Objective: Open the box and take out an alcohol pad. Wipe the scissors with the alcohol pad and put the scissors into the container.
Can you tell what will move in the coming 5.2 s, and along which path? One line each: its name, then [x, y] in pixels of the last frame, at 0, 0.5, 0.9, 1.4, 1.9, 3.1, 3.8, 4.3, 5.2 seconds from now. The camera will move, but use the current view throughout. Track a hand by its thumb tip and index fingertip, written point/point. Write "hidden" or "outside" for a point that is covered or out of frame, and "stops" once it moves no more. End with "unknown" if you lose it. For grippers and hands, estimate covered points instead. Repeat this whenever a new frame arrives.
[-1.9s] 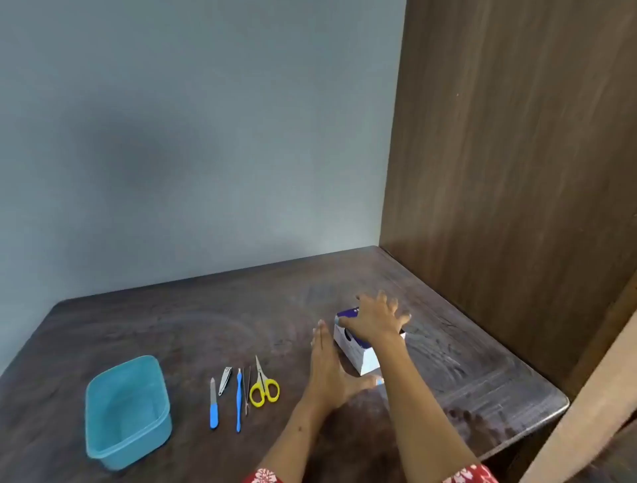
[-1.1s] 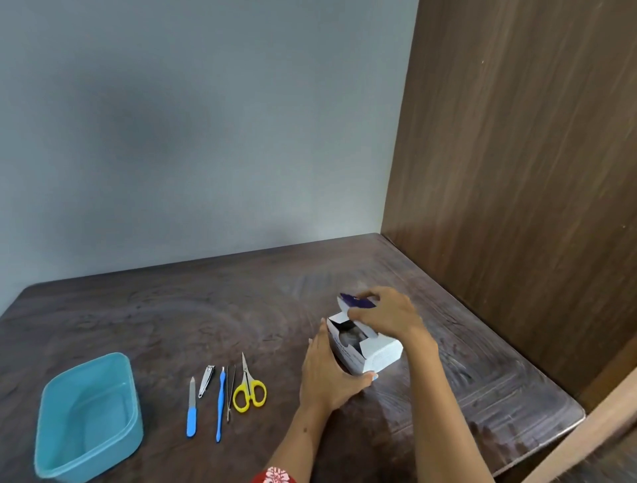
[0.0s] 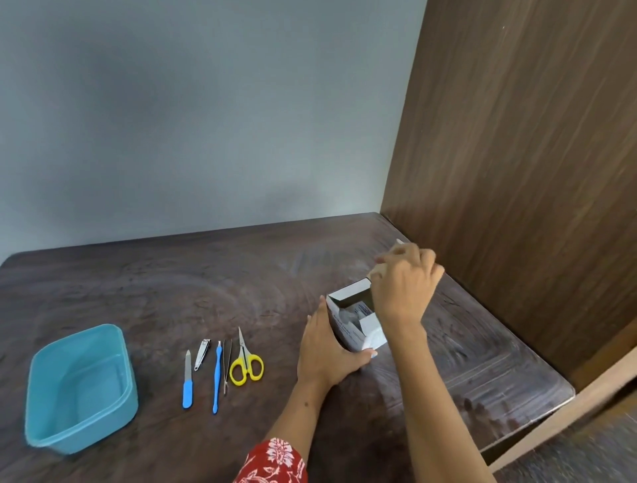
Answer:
small white alcohol pad: hidden hidden [367, 293] [426, 262] [361, 297] hidden [230, 319] [239, 324] [213, 335]
yellow-handled scissors: [245, 358] [245, 358] [245, 358] [245, 358] [245, 358] [243, 353] [225, 313] [217, 327] [226, 335]
left hand: [375, 352]/[331, 297] [374, 350]/[327, 295] [374, 352]/[325, 295] [375, 352]/[328, 294] [374, 354]/[331, 299] [199, 381]/[213, 351] [212, 351]/[201, 324] [211, 349]/[206, 339] [217, 358]/[216, 341]
right hand: [387, 270]/[380, 259] [359, 307]/[361, 304] [365, 291]/[366, 294] [429, 262]/[451, 276] [363, 296]/[367, 296] [230, 377]/[262, 357] [228, 321]/[236, 325] [246, 322]/[249, 315] [220, 338]/[230, 326]

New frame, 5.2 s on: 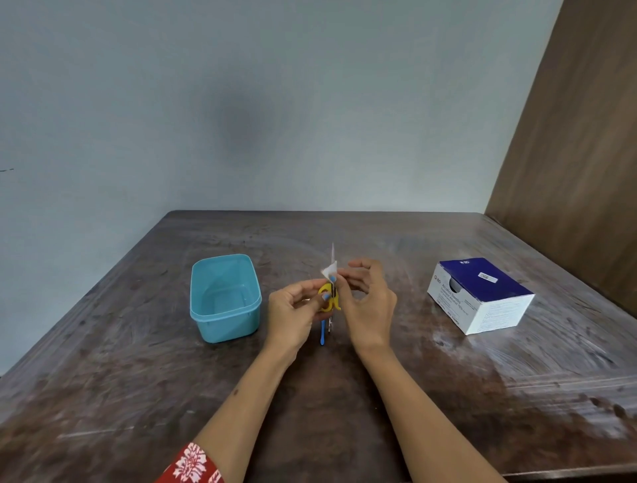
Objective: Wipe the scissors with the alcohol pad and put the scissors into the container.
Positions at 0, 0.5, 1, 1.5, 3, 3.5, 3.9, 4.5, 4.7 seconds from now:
small white alcohol pad: [329, 271] [339, 269] [335, 271] [344, 265] [344, 263] [344, 263] [343, 263] [332, 271] [332, 271]
yellow-handled scissors: [332, 285] [339, 290] [334, 285] [345, 298] [341, 291] [340, 292] [342, 290] [324, 275] [328, 276]
left hand: [328, 297]/[328, 282] [335, 303]/[335, 288] [328, 297]/[329, 283] [337, 309]/[341, 297] [337, 306]/[338, 287] [336, 305]/[339, 288] [338, 304]/[338, 286] [319, 290]/[317, 270] [324, 290]/[322, 270]
right hand: [334, 277]/[347, 264] [340, 270]/[361, 252] [341, 274]/[356, 258] [350, 269]/[350, 261] [346, 268]/[369, 252] [348, 269]/[365, 249] [345, 270]/[365, 249] [337, 277]/[333, 268] [338, 279]/[335, 266]

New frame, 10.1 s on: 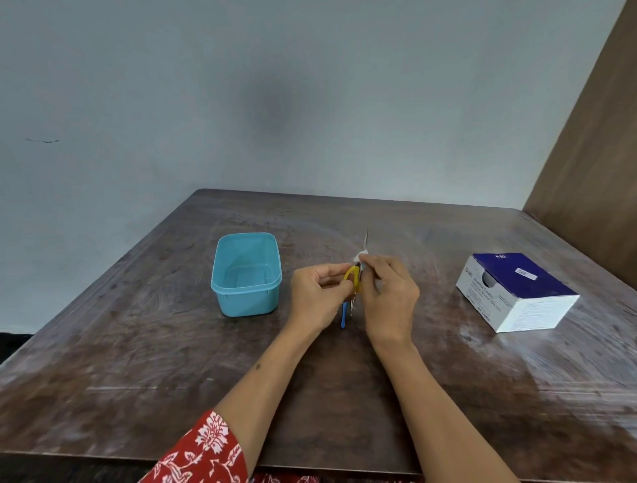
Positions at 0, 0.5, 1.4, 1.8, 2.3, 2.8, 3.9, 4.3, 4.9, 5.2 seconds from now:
small white alcohol pad: [359, 257] [369, 254] [368, 256] [361, 259] [347, 263] [350, 267] [370, 264] [369, 259] [361, 263] [372, 259]
yellow-handled scissors: [357, 267] [370, 274] [365, 274] [359, 262] [354, 263] [348, 260] [352, 260] [349, 255] [350, 261] [346, 261]
left hand: [353, 282]/[352, 265] [361, 289]/[362, 273] [360, 285]/[358, 270] [349, 280]/[348, 262] [345, 278]/[349, 261] [342, 268]/[342, 259] [344, 271]/[344, 253] [351, 276]/[342, 252] [358, 270]/[355, 257] [353, 269]/[357, 261]
right hand: [366, 266]/[362, 255] [385, 262]/[377, 249] [380, 265]/[371, 254] [370, 270]/[362, 259] [360, 272]/[349, 265] [360, 276]/[355, 270] [375, 271]/[369, 261] [364, 267]/[370, 258] [357, 268]/[360, 260] [370, 262]/[371, 248]

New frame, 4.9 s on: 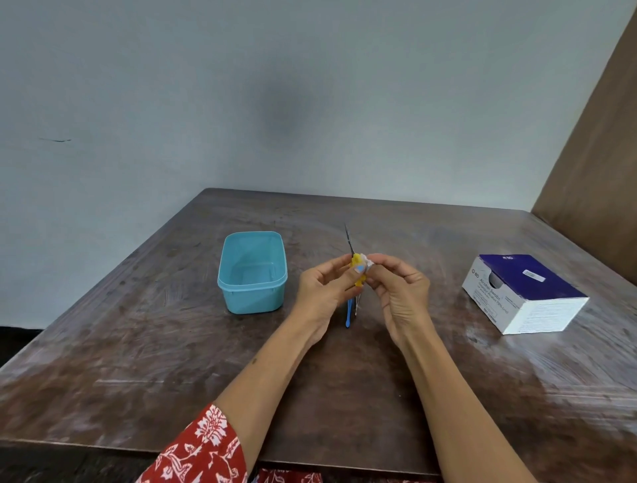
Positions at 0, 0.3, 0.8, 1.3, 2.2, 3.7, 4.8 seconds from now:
small white alcohol pad: [366, 262] [377, 258] [391, 260] [356, 259] [368, 255] stops
yellow-handled scissors: [355, 260] [352, 260] [355, 261] [358, 256] [367, 271] [371, 281] [368, 279]
left hand: [363, 269]/[360, 256] [358, 268]/[362, 260] [350, 271]/[359, 261] [357, 272]/[365, 260] [366, 285]/[372, 275] [367, 294]/[375, 285] [362, 292]/[368, 283]
right hand: [362, 268]/[366, 259] [375, 261]/[377, 247] [394, 264]/[393, 254] [360, 267]/[359, 258] [369, 258]/[380, 254] [378, 257]/[380, 253] [373, 258]/[372, 258]

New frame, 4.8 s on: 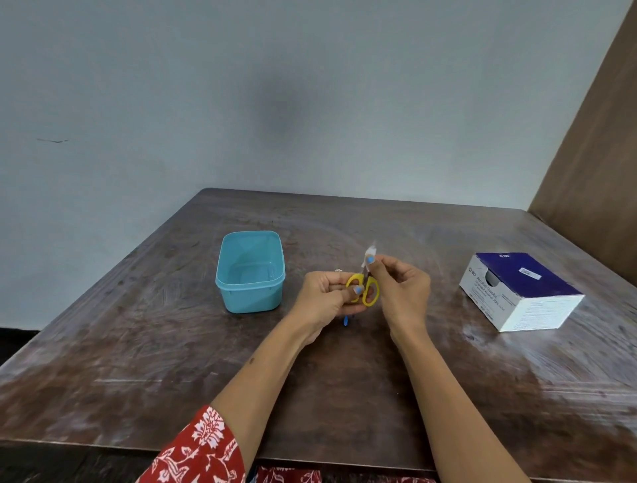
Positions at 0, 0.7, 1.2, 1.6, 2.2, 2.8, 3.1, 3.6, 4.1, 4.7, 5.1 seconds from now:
small white alcohol pad: [369, 254] [359, 265] [364, 260] [366, 259] [356, 263] [348, 270] [349, 268] [353, 264] [342, 273] [348, 275] [349, 273]
yellow-handled scissors: [365, 278] [349, 257] [354, 256] [355, 253] [354, 260] [351, 256] [351, 255] [356, 263] [348, 260] stops
left hand: [360, 291]/[366, 282] [346, 271]/[347, 254] [345, 264]/[349, 254] [345, 265]/[350, 252] [347, 270]/[356, 258] [343, 269]/[351, 255] [343, 269]/[352, 255] [348, 275]/[361, 262] [338, 257]/[350, 261] [340, 267]/[346, 257] [339, 268]/[345, 257]
right hand: [371, 257]/[369, 257] [361, 269]/[361, 263] [365, 264]/[364, 257] [365, 265]/[365, 261] [364, 268]/[358, 255] [355, 276]/[350, 266] [355, 276]/[349, 268] [356, 273]/[352, 262] [346, 285]/[341, 277] [352, 284]/[347, 278] [352, 283]/[347, 275]

